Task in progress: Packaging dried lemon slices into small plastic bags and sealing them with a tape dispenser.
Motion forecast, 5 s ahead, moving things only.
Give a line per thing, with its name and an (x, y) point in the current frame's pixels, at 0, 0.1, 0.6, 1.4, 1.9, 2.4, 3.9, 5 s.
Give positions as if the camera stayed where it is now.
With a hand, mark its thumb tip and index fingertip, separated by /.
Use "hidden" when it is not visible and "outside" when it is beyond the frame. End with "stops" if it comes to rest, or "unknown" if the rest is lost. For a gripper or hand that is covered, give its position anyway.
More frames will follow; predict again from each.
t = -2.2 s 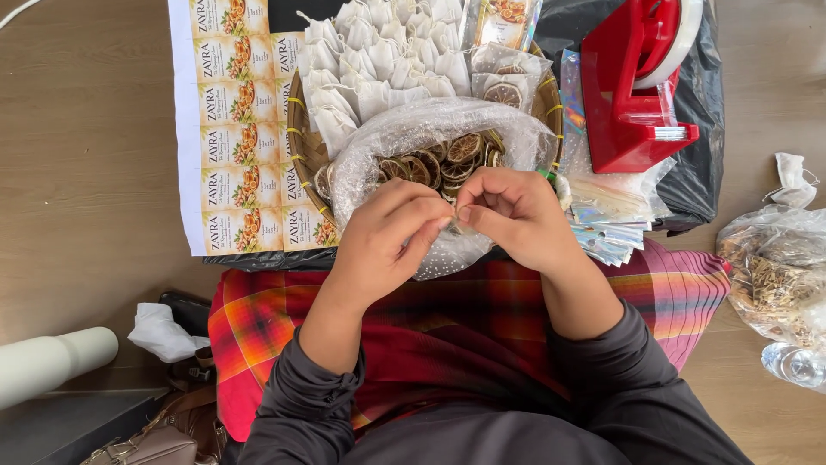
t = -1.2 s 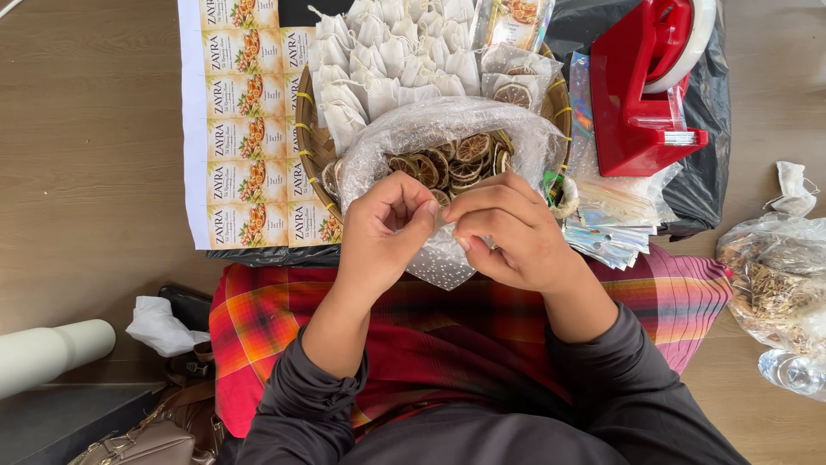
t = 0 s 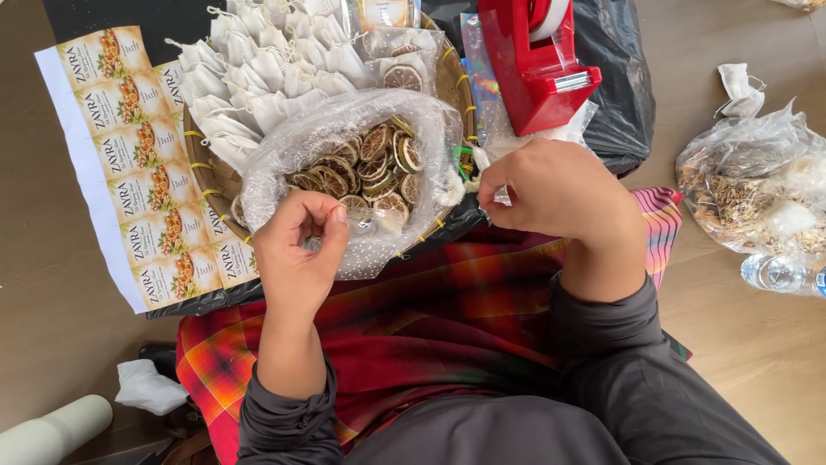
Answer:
small clear dotted plastic bag: (365, 244) (367, 244) (367, 245) (371, 248) (370, 245) (347, 249) (342, 223) (348, 203)
left hand: (338, 209)/(341, 216) (339, 209)/(343, 216) (340, 211)/(343, 218) (346, 211)/(350, 220) (345, 216)/(349, 221) (321, 206)/(322, 200) (350, 221)/(336, 187) (363, 234)/(339, 179)
right hand: (494, 209)/(494, 204) (491, 203)/(488, 196) (473, 191)/(470, 193) (464, 195)/(465, 191) (472, 186)/(463, 183) (350, 230)/(329, 194) (361, 199)/(355, 194) (359, 196)/(353, 194)

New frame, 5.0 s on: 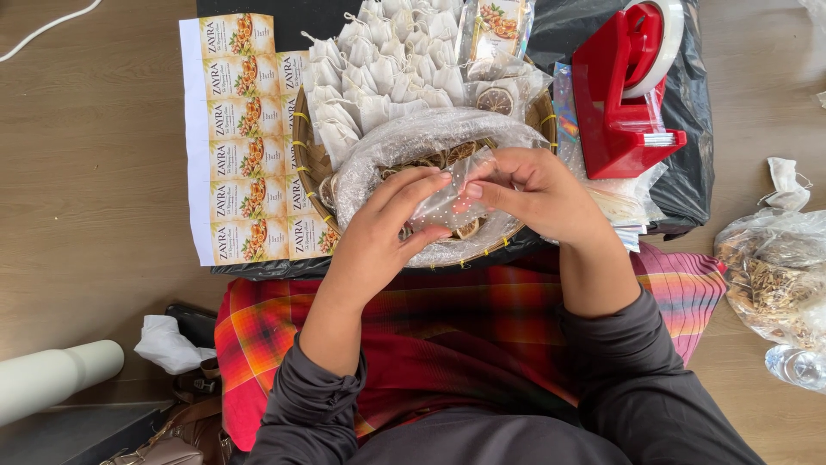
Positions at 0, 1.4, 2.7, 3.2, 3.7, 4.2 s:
small clear dotted plastic bag: (448, 200) (441, 203) (280, 147) (285, 150) (314, 156) (379, 179)
white tea bag: (338, 142) (338, 142) hidden (341, 131) (350, 126) (444, 138)
left hand: (451, 231)/(450, 176) (456, 233)/(431, 187) (303, 170)/(245, 130) (309, 170)/(251, 128) (336, 185)/(278, 132) (407, 213)/(364, 149)
right hand: (460, 196)/(454, 193) (465, 193)/(443, 188) (354, 141)/(333, 114) (348, 136)/(347, 124) (366, 116)/(373, 102) (465, 135)/(475, 123)

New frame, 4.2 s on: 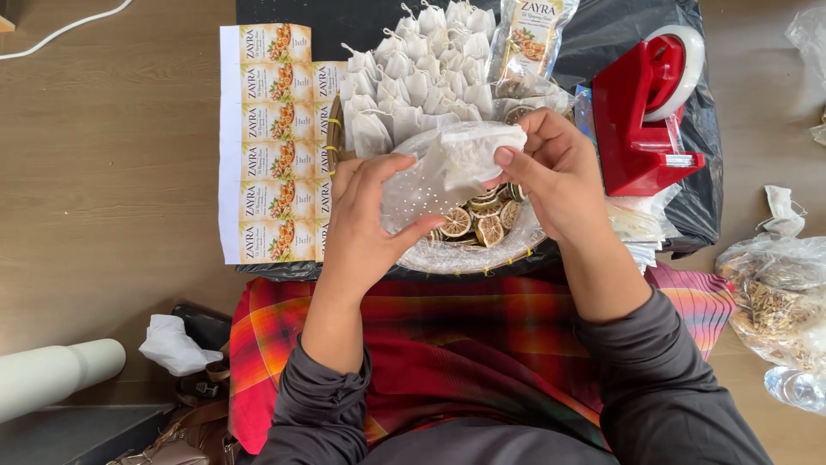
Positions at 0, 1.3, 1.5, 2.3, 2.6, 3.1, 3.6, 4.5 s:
small clear dotted plastic bag: (418, 189) (476, 202) (468, 195) (469, 192) (468, 191) (456, 187) (390, 153) (394, 154)
white tea bag: (479, 152) (484, 199) (475, 199) (471, 197) (469, 198) (461, 190) (397, 160) (400, 161)
left hand: (441, 222)/(407, 159) (492, 222)/(467, 184) (487, 232)/(440, 168) (467, 225)/(448, 187) (469, 221)/(449, 190) (451, 217)/(429, 185) (386, 178)/(360, 159) (389, 179)/(362, 160)
right hand: (501, 151)/(510, 140) (482, 212)/(488, 178) (483, 205)/(488, 175) (486, 203)/(491, 177) (486, 203)/(490, 185) (543, 178)/(531, 135) (509, 209)/(501, 204) (506, 191)/(502, 193)

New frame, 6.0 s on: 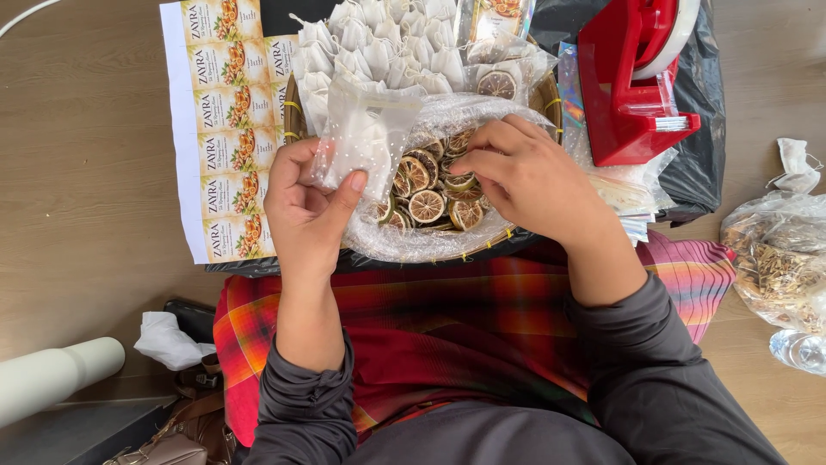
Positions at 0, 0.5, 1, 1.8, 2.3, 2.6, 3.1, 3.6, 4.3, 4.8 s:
small clear dotted plastic bag: (363, 138) (366, 140) (373, 146) (382, 148) (406, 165) (437, 180) (441, 179) (439, 178) (439, 176) (435, 172)
white tea bag: (361, 147) (365, 149) (373, 154) (382, 155) (404, 173) (434, 188) (434, 190) (431, 189) (430, 185) (427, 179)
dried lemon slice: hidden hidden (483, 144) (486, 151) (492, 128) (492, 126) (467, 156) (457, 172) (459, 175) (448, 177)
left hand: (351, 175)/(321, 152) (353, 173)/(325, 151) (360, 180)/(330, 154) (368, 182)/(342, 157) (394, 197)/(373, 165) (424, 211)/(407, 178) (431, 208)/(415, 177) (431, 207)/(415, 176) (435, 204)/(415, 175) (435, 196)/(413, 169)
right hand: (479, 167)/(463, 171) (460, 180)/(460, 174) (498, 146)/(496, 131) (504, 159)/(488, 126) (502, 136)/(503, 113) (517, 127)/(515, 111) (508, 150)/(491, 140) (476, 176)/(476, 160) (470, 177)/(475, 156) (461, 181)/(460, 156)

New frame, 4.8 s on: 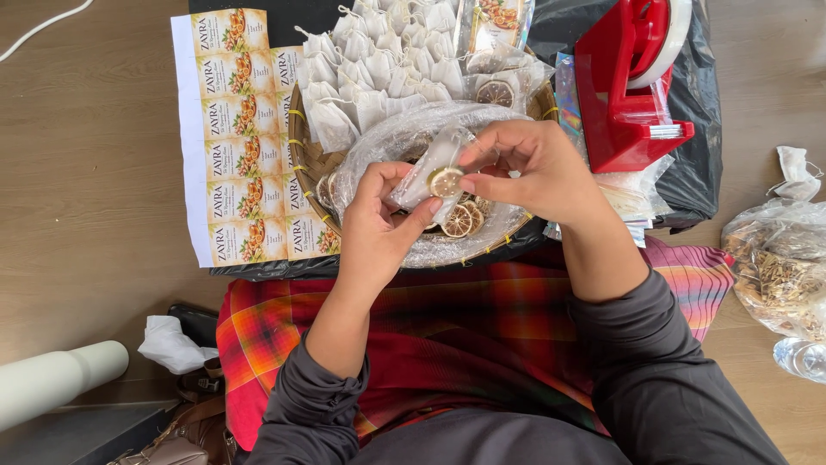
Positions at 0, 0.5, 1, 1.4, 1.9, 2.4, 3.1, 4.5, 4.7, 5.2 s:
small clear dotted plastic bag: (434, 177) (438, 177) (438, 179) (440, 178) (440, 179) (441, 182) (440, 184) (441, 185) (440, 189) (439, 196)
white tea bag: (426, 183) (432, 185) (431, 185) (432, 184) (432, 186) (433, 189) (432, 190) (449, 201) (449, 207) (441, 211)
dried lemon slice: (447, 182) (450, 181) (448, 193) (449, 195) (448, 197) (445, 201) (444, 205) hidden hidden hidden
left hand: (434, 201)/(413, 174) (441, 214)/(423, 172) (444, 218)/(426, 175) (441, 216)/(427, 174) (444, 219)/(427, 173) (447, 220)/(429, 173) (442, 210)/(428, 177) (444, 225)/(441, 166) (447, 227)/(446, 168) (452, 217)/(451, 174)
right hand: (459, 186)/(458, 161) (454, 174)/(453, 157) (461, 181)/(453, 172) (467, 183)/(459, 174) (459, 187)/(458, 177) (458, 193)/(455, 181) (458, 199)/(453, 184) (480, 194)/(479, 166) (464, 214)/(459, 186) (467, 220)/(446, 185)

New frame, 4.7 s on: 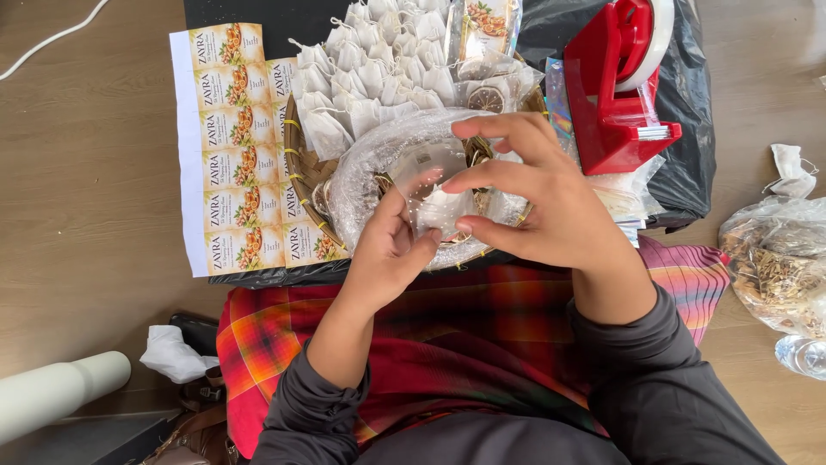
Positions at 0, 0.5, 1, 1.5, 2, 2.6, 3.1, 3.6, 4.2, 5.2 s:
small clear dotted plastic bag: (432, 194) (431, 201) (436, 206) (433, 213) (430, 210) (433, 209) (444, 210) (439, 220) stops
left hand: (440, 231)/(437, 173) (444, 221)/(443, 178) (447, 224)/(443, 184) (432, 212)/(434, 183) (422, 207)/(421, 178) (410, 202)/(425, 174) (414, 209)/(429, 180) (412, 211)/(439, 193) (411, 222)/(439, 232) (415, 230)/(440, 240)
right hand: (455, 217)/(448, 190) (459, 224)/(436, 190) (457, 201)/(441, 196) (444, 203)/(440, 199) (440, 201)/(448, 170) (447, 200)/(451, 174) (465, 202)/(459, 173) (466, 201)/(459, 183) (469, 204)/(466, 212) (452, 230)/(457, 211)

